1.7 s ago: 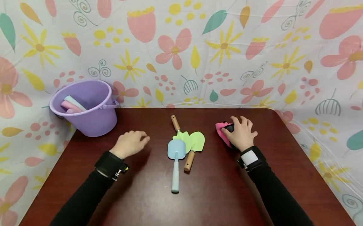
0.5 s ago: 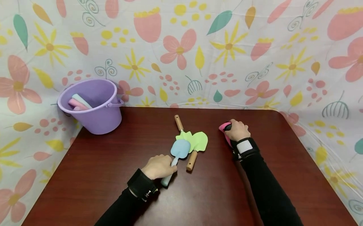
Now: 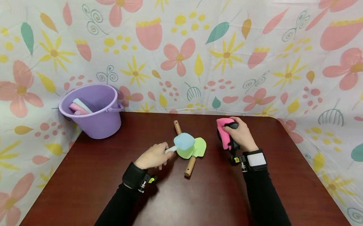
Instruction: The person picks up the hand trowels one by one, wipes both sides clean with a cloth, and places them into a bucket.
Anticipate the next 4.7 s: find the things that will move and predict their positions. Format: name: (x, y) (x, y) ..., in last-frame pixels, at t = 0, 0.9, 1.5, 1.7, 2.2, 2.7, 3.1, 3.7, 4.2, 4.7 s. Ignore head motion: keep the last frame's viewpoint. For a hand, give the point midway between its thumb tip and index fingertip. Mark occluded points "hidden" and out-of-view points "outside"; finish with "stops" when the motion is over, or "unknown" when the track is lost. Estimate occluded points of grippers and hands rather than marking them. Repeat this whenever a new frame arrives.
light blue hand trowel: (176, 148) (189, 118) (189, 118) (190, 118) (192, 122) (190, 121) (188, 117) (182, 118) (185, 119) (190, 119)
pink and black cloth: (226, 132) (214, 122) (200, 121) (201, 122) (209, 119) (213, 119) (213, 118) (195, 126) (197, 126) (201, 123)
left hand: (176, 154) (189, 127) (192, 123) (193, 123) (193, 127) (189, 129) (187, 127) (187, 122) (190, 122) (192, 126)
right hand: (231, 122) (220, 109) (204, 112) (204, 113) (214, 110) (219, 110) (219, 110) (199, 118) (201, 118) (206, 115)

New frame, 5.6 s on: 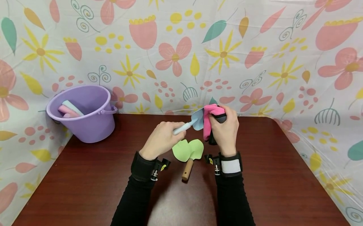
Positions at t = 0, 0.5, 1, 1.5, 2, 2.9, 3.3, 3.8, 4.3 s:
pink and black cloth: (212, 121) (204, 121) (197, 125) (206, 122) (218, 118) (204, 120) (206, 118) (225, 112) (227, 113)
right hand: (219, 110) (210, 112) (199, 119) (212, 112) (226, 108) (221, 109) (224, 106) (242, 105) (244, 106)

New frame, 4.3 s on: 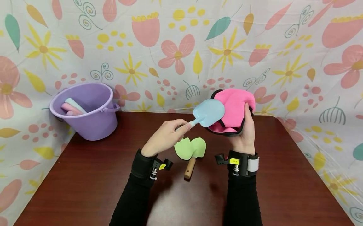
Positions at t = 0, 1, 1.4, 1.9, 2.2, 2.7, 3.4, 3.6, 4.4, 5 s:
light blue hand trowel: (196, 121) (197, 120) (190, 114) (192, 116) (196, 121) (201, 125) (190, 116) (190, 117) (161, 121) (107, 102)
pink and black cloth: (231, 112) (208, 119) (211, 118) (219, 116) (224, 115) (215, 116) (207, 121) (213, 120) (240, 121) (250, 130)
left hand: (196, 130) (194, 131) (193, 124) (194, 126) (196, 132) (198, 135) (191, 126) (190, 128) (162, 128) (108, 105)
right hand: (248, 105) (225, 106) (227, 104) (236, 104) (240, 103) (232, 104) (220, 105) (227, 107) (253, 110) (259, 118)

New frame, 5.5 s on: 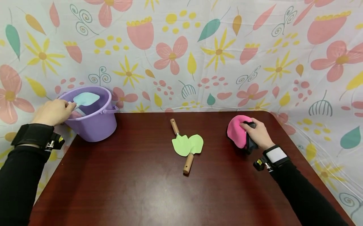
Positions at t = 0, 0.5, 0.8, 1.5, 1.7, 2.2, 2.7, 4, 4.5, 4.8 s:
light blue hand trowel: (76, 104) hidden hidden hidden hidden hidden (80, 113) stops
pink and black cloth: (240, 132) (232, 136) (229, 136) (229, 137) (229, 137) (229, 137) (225, 136) (220, 133) (227, 134) (225, 127)
green trowel with wooden handle: (179, 139) (179, 139) (179, 139) (179, 139) (179, 139) (179, 139) (179, 139) (178, 138) (173, 134) (172, 128)
left hand: (78, 108) (94, 113) (99, 114) (100, 100) (101, 94) (109, 93) (151, 110) (181, 131) (170, 131) (169, 129)
right hand: (248, 122) (235, 129) (231, 131) (231, 129) (232, 128) (236, 130) (230, 131) (226, 133) (234, 129) (233, 121)

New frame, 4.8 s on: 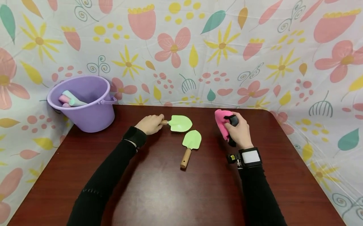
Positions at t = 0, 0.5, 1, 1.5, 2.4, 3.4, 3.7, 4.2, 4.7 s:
pink and black cloth: (225, 124) (216, 109) (212, 105) (200, 107) (193, 113) (213, 108) (211, 109) (200, 112) (192, 117)
green trowel with wooden handle: (171, 123) (172, 114) (178, 106) (179, 106) (184, 107) (184, 108) (183, 107) (181, 104) (182, 104)
left hand: (168, 124) (170, 118) (177, 114) (182, 113) (187, 114) (185, 114) (185, 112) stops
right hand: (233, 118) (223, 102) (218, 98) (207, 103) (199, 107) (220, 102) (217, 101) (206, 107) (196, 110)

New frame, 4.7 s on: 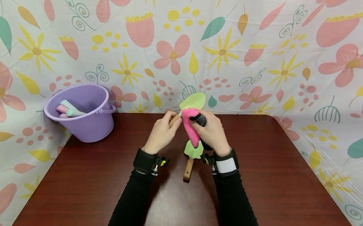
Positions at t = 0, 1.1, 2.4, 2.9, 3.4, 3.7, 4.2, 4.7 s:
pink and black cloth: (193, 126) (202, 122) (208, 121) (196, 126) (194, 127) (201, 123) (214, 116) (225, 113)
green trowel with wooden handle: (181, 112) (187, 118) (186, 118) (186, 116) (184, 117) (188, 118) (187, 120) (186, 116)
left hand: (185, 119) (188, 123) stops
right hand: (197, 117) (208, 114) (215, 113) (202, 118) (200, 117) (208, 115) (224, 108) (235, 103)

